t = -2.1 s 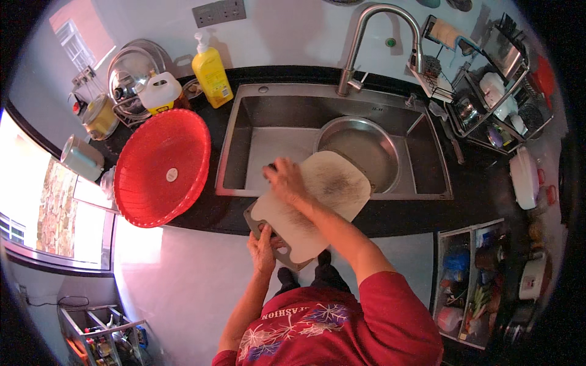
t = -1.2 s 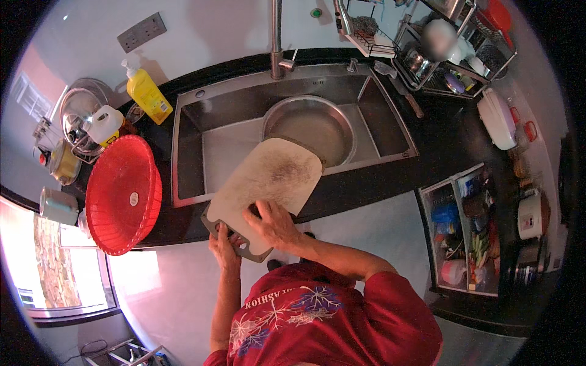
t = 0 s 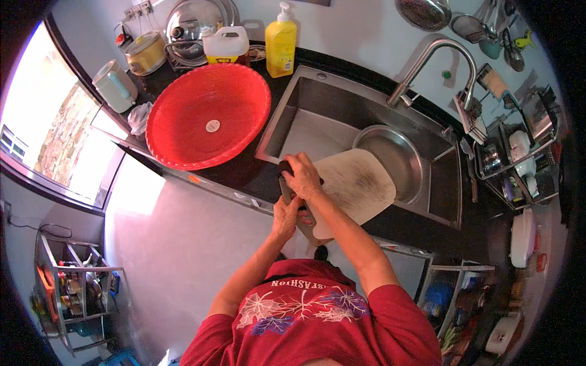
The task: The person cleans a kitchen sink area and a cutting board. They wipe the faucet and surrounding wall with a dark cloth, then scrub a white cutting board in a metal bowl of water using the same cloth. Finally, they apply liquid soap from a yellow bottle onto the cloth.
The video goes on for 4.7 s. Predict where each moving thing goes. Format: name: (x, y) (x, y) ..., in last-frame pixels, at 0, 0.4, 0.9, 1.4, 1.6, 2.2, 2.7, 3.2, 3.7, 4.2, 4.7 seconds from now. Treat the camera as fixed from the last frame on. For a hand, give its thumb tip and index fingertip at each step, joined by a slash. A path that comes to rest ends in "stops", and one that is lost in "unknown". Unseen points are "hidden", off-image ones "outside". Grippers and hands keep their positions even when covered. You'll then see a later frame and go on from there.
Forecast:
white cutting board with grey handle: (343, 190) (345, 190) (343, 191) (345, 186) (342, 190) (333, 190) (337, 183) (345, 183) (340, 194) (332, 191) (332, 192)
dark brown cloth: (287, 168) (294, 194) (345, 228) (302, 191) (313, 166) (377, 171) (382, 165) (372, 139) (300, 169) (355, 150) (365, 161)
left hand: (298, 194)/(298, 192) (278, 187)/(297, 184) (293, 191)/(302, 190) (289, 192)/(298, 190) (291, 192)/(298, 190) (300, 193)/(289, 171) (322, 207)/(340, 199) (307, 182)/(308, 181) (277, 186)/(287, 191) (282, 188)/(286, 192) (283, 191)/(283, 194)
right hand: (285, 173)/(286, 158) (294, 199)/(291, 182) (346, 235)/(344, 219) (300, 194)/(300, 180) (318, 172)/(315, 160) (380, 168)/(387, 165) (387, 161)/(391, 160) (370, 146)/(380, 136) (290, 184)/(299, 165) (356, 149)/(365, 141) (353, 172)/(365, 163)

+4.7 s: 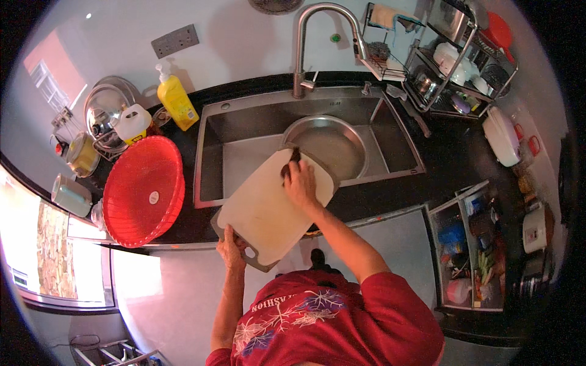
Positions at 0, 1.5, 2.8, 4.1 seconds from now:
dark brown cloth: (292, 163) (285, 241) (237, 213) (329, 216)
left hand: (229, 226)/(233, 228) (236, 221)/(235, 222) (221, 223)/(236, 221) (233, 221)/(233, 216)
right hand: (286, 178)/(292, 165) (299, 249)/(289, 242) (241, 215)/(235, 204) (336, 215)/(335, 203)

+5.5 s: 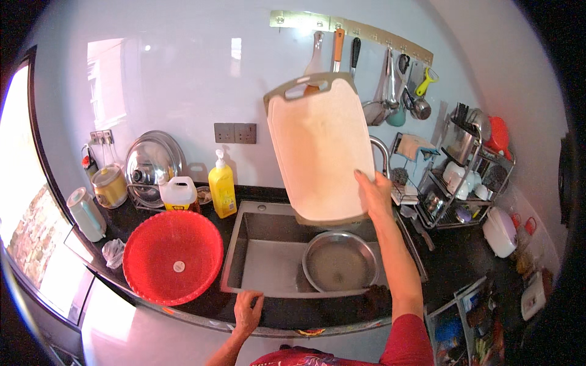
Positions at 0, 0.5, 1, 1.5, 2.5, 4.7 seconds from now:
white cutting board with grey handle: (320, 149) (281, 73) (276, 80) (279, 109) stops
dark brown cloth: (376, 299) hidden hidden hidden hidden (310, 287)
yellow soap pump bottle: (223, 188) (223, 188) (223, 188) (223, 188) (264, 228) (283, 286)
left hand: (263, 299)/(261, 297) (263, 307)/(260, 304) (263, 309)/(261, 305) (262, 310)/(260, 306) (271, 311)/(254, 295) (298, 296)/(276, 263)
right hand: (358, 172)/(359, 172) (305, 85)/(308, 87) (295, 92)/(297, 96) (237, 172)/(243, 160) (263, 214)/(264, 203) (303, 277)/(296, 270)

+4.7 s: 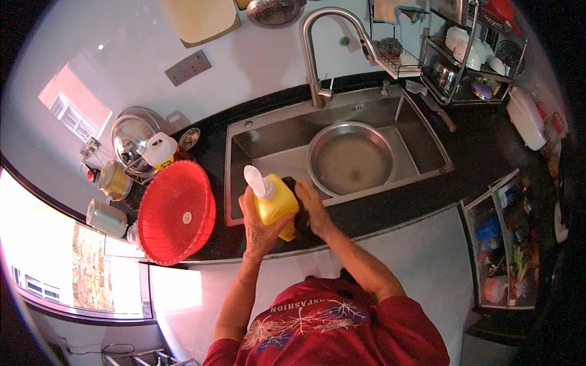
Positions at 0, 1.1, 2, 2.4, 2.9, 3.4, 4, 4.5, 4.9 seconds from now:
dark brown cloth: (297, 203) (303, 213) (292, 207) (295, 213) (296, 201) (303, 226) (280, 188) (294, 207) (291, 196)
yellow soap pump bottle: (276, 205) (279, 211) (278, 216) (274, 217) (286, 213) (281, 213) (281, 218) (276, 219) (287, 213)
left hand: (293, 214)/(256, 183) (291, 223)/(261, 195) (291, 221)/(267, 192) (289, 223)/(270, 193) (289, 222)/(265, 192) (287, 224)/(268, 190) (287, 232)/(264, 208) (306, 226)/(274, 194) (297, 219)/(274, 198)
right hand: (296, 189)/(290, 182) (303, 193)/(301, 196) (283, 194)/(271, 185) (290, 198)/(277, 189) (277, 196)/(270, 193) (310, 209)/(303, 199) (289, 183)/(281, 185) (284, 198)/(272, 194) (260, 201)/(250, 206)

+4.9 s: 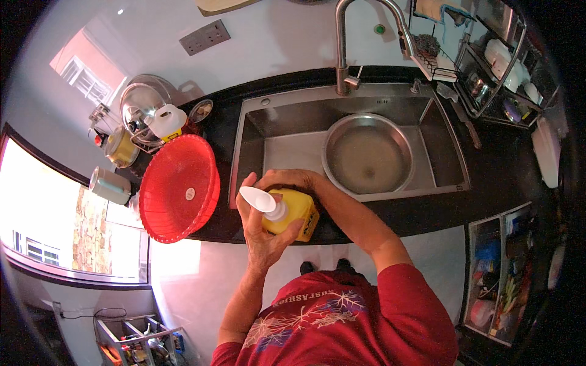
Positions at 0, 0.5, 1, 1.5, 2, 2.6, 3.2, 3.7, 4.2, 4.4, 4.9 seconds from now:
dark brown cloth: (298, 189) (304, 192) (297, 200) (311, 206) (323, 211) (305, 219) (280, 251) (294, 224) (305, 228) (295, 222) (331, 226)
yellow soap pump bottle: (290, 214) (291, 213) (292, 219) (297, 213) (295, 214) (296, 209) (298, 202) (302, 197) (297, 207) (293, 208) (306, 196)
left hand: (301, 221)/(279, 195) (298, 219)/(278, 193) (298, 225)/(285, 189) (301, 223)/(287, 191) (298, 228)/(286, 189) (309, 220)/(292, 183) (307, 212)/(291, 185) (306, 215)/(291, 187) (296, 223)/(289, 169) (299, 227)/(291, 174) (314, 223)/(288, 178)
right hand: (265, 192)/(254, 195) (308, 196)/(303, 194) (279, 194)/(269, 193) (296, 188)/(291, 189) (321, 215)/(328, 195) (307, 232)/(311, 214) (296, 207)/(295, 186) (289, 237)/(278, 229) (318, 223)/(309, 216) (306, 227)/(294, 219) (353, 181)/(343, 170)

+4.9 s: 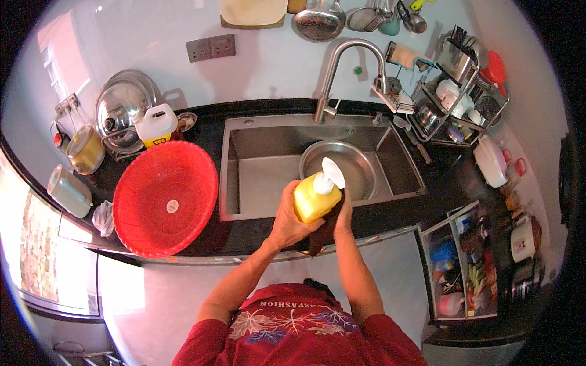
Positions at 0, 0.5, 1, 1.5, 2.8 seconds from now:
dark brown cloth: (325, 229) (305, 234) (292, 237) (292, 207) (363, 220)
yellow soap pump bottle: (316, 197) (296, 198) (276, 187) (265, 141) (266, 92)
left hand: (322, 220)/(299, 181) (309, 215)/(280, 191) (288, 203)/(254, 173) (271, 144)/(241, 131) (278, 99)/(254, 90)
right hand: (343, 188)/(331, 180) (324, 203)/(312, 198) (295, 198)/(278, 200) (293, 180)/(275, 191) (356, 209)/(355, 214)

